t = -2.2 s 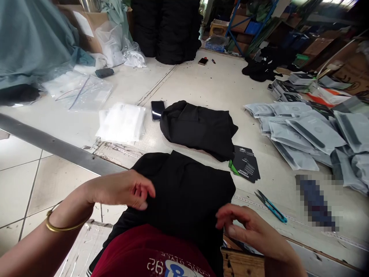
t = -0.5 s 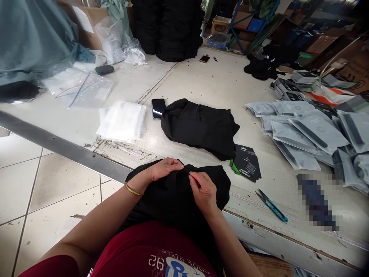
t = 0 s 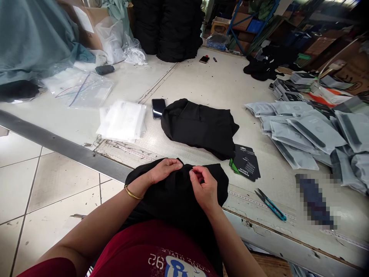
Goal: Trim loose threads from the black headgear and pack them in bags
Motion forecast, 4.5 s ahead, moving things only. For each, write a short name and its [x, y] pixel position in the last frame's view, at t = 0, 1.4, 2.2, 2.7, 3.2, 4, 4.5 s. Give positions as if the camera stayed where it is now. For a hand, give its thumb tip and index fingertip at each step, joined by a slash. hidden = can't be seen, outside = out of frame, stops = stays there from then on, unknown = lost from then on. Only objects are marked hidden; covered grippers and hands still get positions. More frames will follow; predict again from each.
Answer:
teal thread snips: [271, 205] [271, 205] [271, 205] [271, 205] [261, 202] [191, 173] [208, 173]
left hand: [185, 165]/[182, 170] [185, 167]/[183, 172] [186, 167]/[183, 173] [185, 167]/[184, 172] [187, 171]/[186, 172] stops
right hand: [192, 173]/[191, 170] [188, 171]/[186, 167] [193, 168]/[196, 166] [248, 180]/[253, 177] [262, 190]/[256, 190] [189, 178]/[190, 174] [202, 173]/[202, 168]

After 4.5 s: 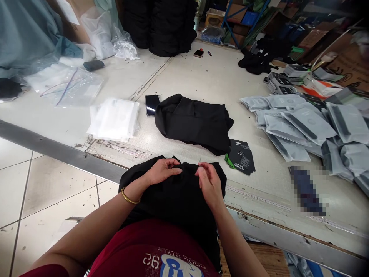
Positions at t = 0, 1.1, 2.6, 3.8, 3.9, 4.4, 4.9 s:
black fabric headgear: [174, 194] [182, 191] [160, 176] [162, 180] [163, 179] [162, 177] [173, 173]
teal thread snips: [202, 169] [239, 185] [276, 199] stops
left hand: [182, 170]/[181, 169] [185, 182]/[186, 161] [147, 201]/[148, 186] [137, 194]/[152, 184] [136, 194]/[152, 186] [141, 195]/[151, 185] [157, 158]/[150, 163]
right hand: [197, 169]/[197, 164] [228, 181]/[231, 177] [245, 202]/[244, 196] [216, 182]/[219, 175] [212, 181]/[215, 173] [222, 186]/[223, 179] [192, 206]/[191, 203]

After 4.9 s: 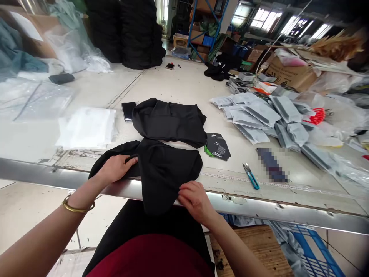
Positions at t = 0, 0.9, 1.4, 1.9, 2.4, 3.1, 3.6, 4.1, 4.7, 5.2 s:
black fabric headgear: [157, 169] [147, 159] [147, 158] [148, 160] stops
teal thread snips: [251, 176] [251, 176] [251, 176] [251, 176] [251, 176] [251, 176] [249, 176] [187, 164] [171, 161] [206, 157]
left hand: [138, 157]/[132, 165] [163, 164]/[165, 167] [148, 163]/[151, 164] [144, 159]/[146, 158] [140, 158]/[144, 156] [149, 165]/[151, 164] [158, 153]/[160, 152] [160, 156]/[155, 156] [158, 155]/[155, 155] [158, 156]/[158, 152]
right hand: [179, 196]/[177, 194] [193, 174]/[196, 168] [177, 172]/[177, 160] [167, 185]/[163, 180] [166, 185]/[163, 180] [162, 190]/[161, 185] [249, 180]/[251, 177] [187, 169]/[187, 166] [172, 165]/[173, 162] [202, 160]/[205, 157]

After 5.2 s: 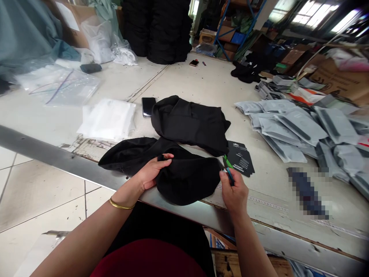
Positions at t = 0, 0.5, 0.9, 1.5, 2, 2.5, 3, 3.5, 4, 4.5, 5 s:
black fabric headgear: [166, 168] [167, 168] [166, 168] [166, 167] [168, 167] [170, 170] [163, 179] [164, 178] [163, 180] [164, 194] [163, 170]
teal thread snips: [228, 171] [242, 186] [248, 194] stops
left hand: [174, 161]/[173, 156] [170, 159]/[171, 153] [166, 159]/[169, 152] [164, 157]/[168, 150] [158, 153]/[162, 147] [163, 156]/[164, 150] [209, 250]/[219, 237] [126, 208]/[133, 185] [120, 194]/[131, 185] [123, 200]/[131, 186] unknown
right hand: [221, 173]/[224, 169] [238, 184]/[240, 177] [220, 190]/[216, 181] [218, 163]/[218, 156] [224, 163]/[218, 157] [218, 167]/[218, 162] [222, 176]/[224, 168] [180, 220]/[167, 211] [171, 226]/[166, 210] [196, 216]/[195, 210] [281, 168]/[263, 166]

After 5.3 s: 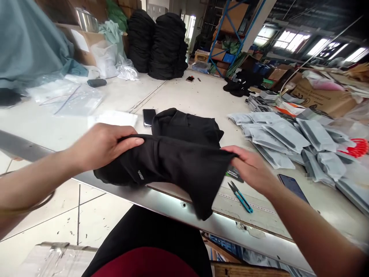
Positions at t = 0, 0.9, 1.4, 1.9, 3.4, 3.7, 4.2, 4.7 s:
black fabric headgear: [170, 165] [185, 165] [188, 126] [168, 179] [166, 185] [167, 187] [163, 186] [164, 182]
left hand: [140, 144]/[130, 146] [173, 139]/[171, 139] [166, 101]/[159, 101] [159, 181]/[164, 170] [134, 199]/[141, 189] [166, 157]/[165, 151] [165, 152]/[166, 155] [164, 151]/[168, 147]
right hand: [232, 158]/[219, 153] [195, 147]/[194, 150] [240, 118]/[241, 114] [202, 193]/[199, 189] [191, 228]/[190, 222] [197, 218]/[190, 211] [173, 159]/[171, 154] [175, 159]/[175, 154]

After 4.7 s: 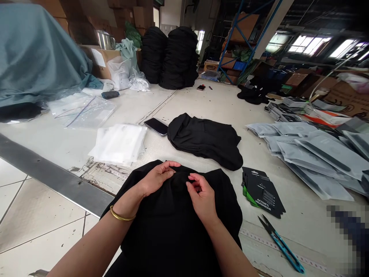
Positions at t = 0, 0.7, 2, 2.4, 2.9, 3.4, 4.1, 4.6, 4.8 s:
black fabric headgear: [176, 215] [174, 217] [175, 223] [176, 221] [168, 216] [175, 220] [174, 219] [170, 223] [171, 229]
left hand: [176, 172]/[180, 167] [173, 180]/[178, 168] [185, 168]/[178, 159] [196, 178]/[197, 168] [220, 182]/[215, 179] [218, 178]/[212, 170] [205, 179]/[215, 169] [207, 176]/[202, 166] [205, 205]/[193, 203]
right hand: [189, 182]/[189, 176] [181, 173]/[182, 172] [235, 251]/[234, 238] [237, 268]/[234, 249] [211, 265]/[205, 247] [282, 246]/[283, 237] [240, 210]/[242, 205] [237, 209]/[241, 204] [236, 209]/[240, 204]

